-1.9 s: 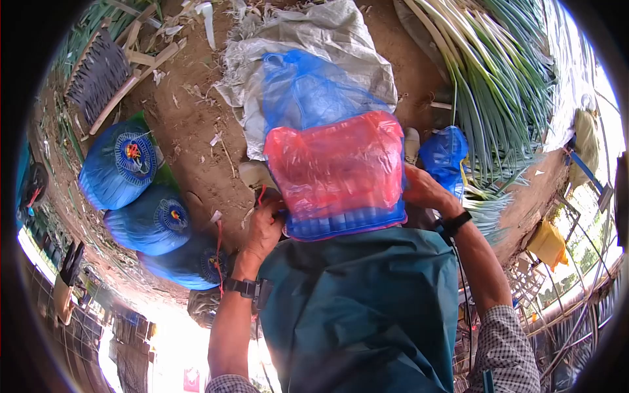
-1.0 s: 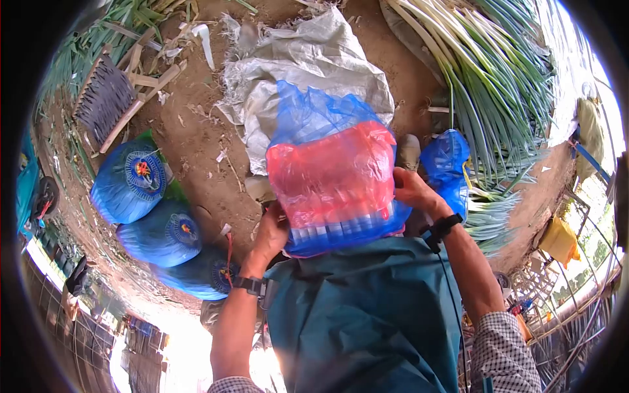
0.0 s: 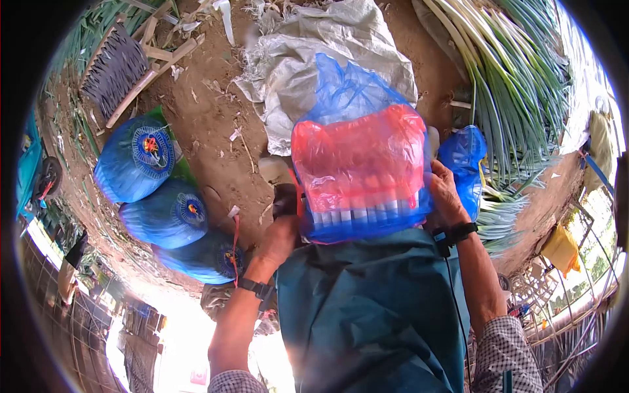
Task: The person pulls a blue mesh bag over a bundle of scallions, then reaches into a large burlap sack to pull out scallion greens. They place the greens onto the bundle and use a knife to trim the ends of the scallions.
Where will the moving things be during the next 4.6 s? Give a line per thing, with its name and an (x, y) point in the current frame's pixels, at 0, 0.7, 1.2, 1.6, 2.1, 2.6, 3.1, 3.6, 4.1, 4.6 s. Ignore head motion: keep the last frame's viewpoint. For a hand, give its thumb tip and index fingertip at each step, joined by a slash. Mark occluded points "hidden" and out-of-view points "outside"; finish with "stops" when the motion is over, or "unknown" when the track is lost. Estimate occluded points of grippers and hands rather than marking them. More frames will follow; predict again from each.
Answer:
left hand: (298, 229)/(300, 222) (306, 203)/(307, 194) (297, 201)/(296, 191) (305, 195)/(305, 190) (304, 200)/(306, 187) (299, 218)/(299, 211) (305, 198)/(308, 186) (306, 206)/(314, 195) (294, 206)/(295, 202) (302, 217)/(302, 209)
right hand: (422, 173)/(418, 170) (418, 179)/(413, 172) (422, 170)/(417, 159) (414, 177)/(412, 172) (414, 174)/(411, 170) (418, 185)/(416, 183) (431, 180)/(421, 168) (438, 201)/(430, 195) (456, 176)/(444, 190) (431, 156)/(426, 150)

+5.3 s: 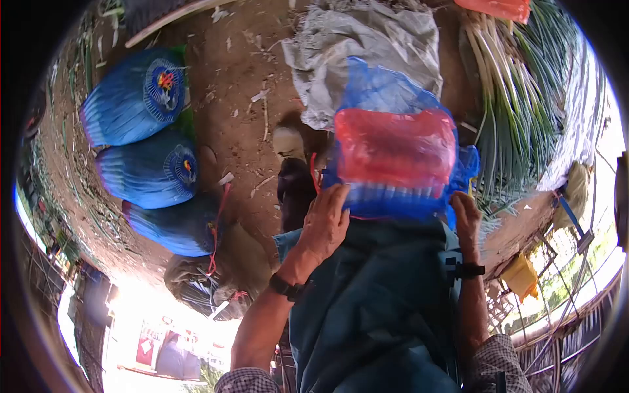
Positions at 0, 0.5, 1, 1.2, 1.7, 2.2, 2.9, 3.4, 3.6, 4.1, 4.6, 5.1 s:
blue mesh bag with red drawstring: (395, 147) (397, 150) (397, 147) (393, 149) (400, 148) (395, 156) (402, 160) (399, 161) (402, 162) (408, 159) (405, 163) (414, 164)
left hand: (346, 208)/(343, 185) (336, 280)/(331, 267) (337, 199)/(344, 189) (333, 207)/(339, 196) (329, 199)/(339, 189) (343, 205)/(344, 196) (366, 163)/(359, 159) (370, 180)/(353, 165) (372, 182)/(353, 165) (386, 182)/(359, 160) (378, 210)/(354, 187) (406, 229)/(405, 217)
right hand: (456, 199)/(455, 192) (434, 296)/(433, 294) (441, 192)/(441, 182) (439, 202)/(436, 199) (452, 195)/(452, 188) (445, 211)/(441, 204) (447, 172)/(436, 162) (469, 156)/(454, 165) (446, 153)/(439, 160) (459, 164)/(451, 158) (426, 227)/(435, 197) (466, 176)/(471, 165)

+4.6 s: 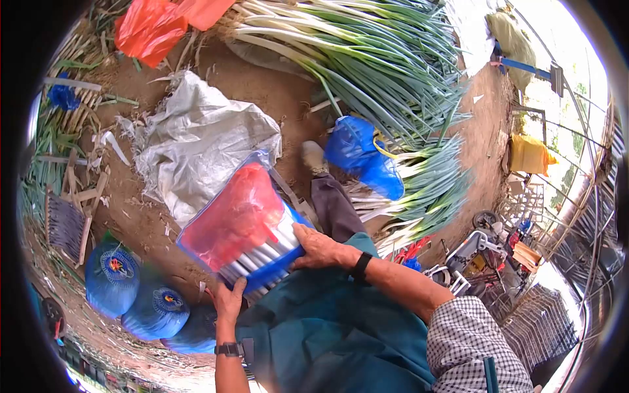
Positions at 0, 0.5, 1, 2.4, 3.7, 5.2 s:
blue mesh bag with red drawstring: (243, 228) (246, 226) (244, 229) (235, 241) stops
blue mesh bag with yellow drawstring: (362, 154) (355, 151) (430, 152) hidden (206, 307) (206, 310)
left hand: (243, 280)/(225, 272) (269, 282)/(261, 274) (269, 279)/(262, 272) unknown
right hand: (293, 264)/(293, 227) (353, 153)/(351, 136) (499, 159)/(493, 150) outside (242, 352)/(253, 346) (237, 373)/(239, 365)

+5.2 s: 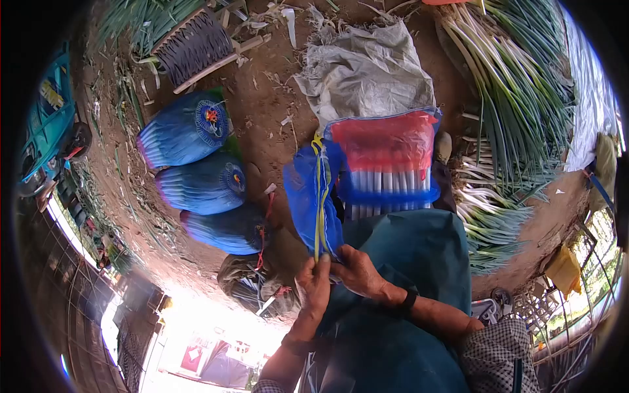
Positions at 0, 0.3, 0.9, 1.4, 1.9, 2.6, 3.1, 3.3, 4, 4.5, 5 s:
blue mesh bag with yellow drawstring: (314, 198) (302, 209) (198, 145) (335, 50) (423, 26) (379, 87) (385, 95) (384, 103) (378, 117) stops
left hand: (324, 257)/(328, 261) (303, 266)/(303, 267) (147, 180)/(140, 173) (254, 101)/(256, 91) (278, 33)/(296, 30) (336, 125)/(337, 130) (329, 137)/(331, 134) (336, 145)/(334, 142) (343, 171)/(349, 161) (336, 173)/(346, 165) (332, 160)/(338, 152)
right hand: (331, 266)/(334, 260) (342, 233)/(347, 204) outside (468, 35)/(467, 30) (528, 45)/(516, 25) (431, 123)/(426, 118) (446, 133)/(440, 134) (442, 143)/(437, 145) (442, 173)/(435, 170) (440, 155)/(435, 151) (433, 171)/(426, 164)

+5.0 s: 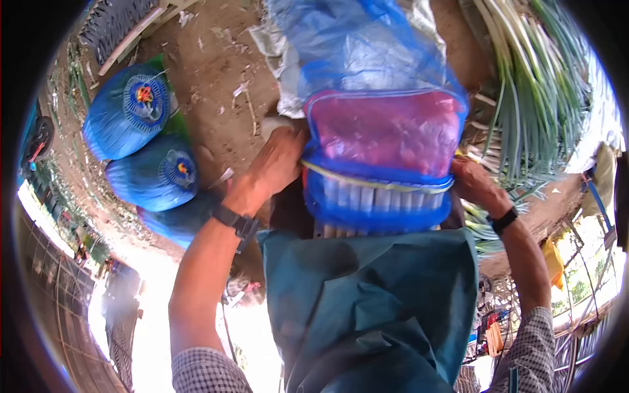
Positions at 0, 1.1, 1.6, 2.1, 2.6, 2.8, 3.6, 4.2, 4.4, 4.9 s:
blue mesh bag with yellow drawstring: (374, 90) (378, 90) (372, 78) (376, 81) (389, 115) (391, 98) (384, 133) (391, 138) (386, 138) (380, 157)
left hand: (296, 154)/(305, 140) (325, 163)/(333, 150) (299, 138)/(308, 124) (307, 134)/(314, 118) (315, 176)/(325, 159) (306, 144)/(314, 128) (307, 177)/(315, 165) (310, 162)/(322, 144) (303, 215)/(313, 206) (309, 220)/(317, 213)
right hand: (448, 177)/(439, 167) (453, 181)/(454, 179) (461, 137)/(459, 137) (454, 157)/(451, 148) (456, 194)/(448, 180) (454, 155)/(449, 146) (451, 193)/(447, 185) (448, 210)/(444, 206) (454, 184)/(453, 178) (439, 224)/(436, 221)

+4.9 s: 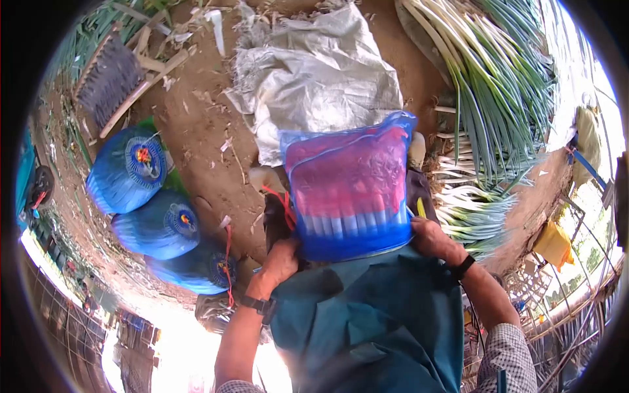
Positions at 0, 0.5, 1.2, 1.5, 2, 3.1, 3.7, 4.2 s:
blue mesh bag with yellow drawstring: (348, 189) (351, 187) (351, 189) (352, 189) (345, 189) (344, 191) (355, 206) (332, 209)
left hand: (296, 251)/(303, 244) (301, 159)/(295, 146) (285, 194)/(301, 190) (326, 223)/(314, 205) (297, 211)/(297, 206) (314, 230)/(308, 216) (345, 281)/(305, 257) (336, 295)/(329, 275)
right hand: (412, 236)/(409, 233) (408, 180)/(394, 176) (397, 197)/(398, 197) (424, 173)/(413, 172) (412, 182)/(411, 172) (409, 213)/(400, 216) (392, 258)/(413, 235) (367, 321)/(374, 313)

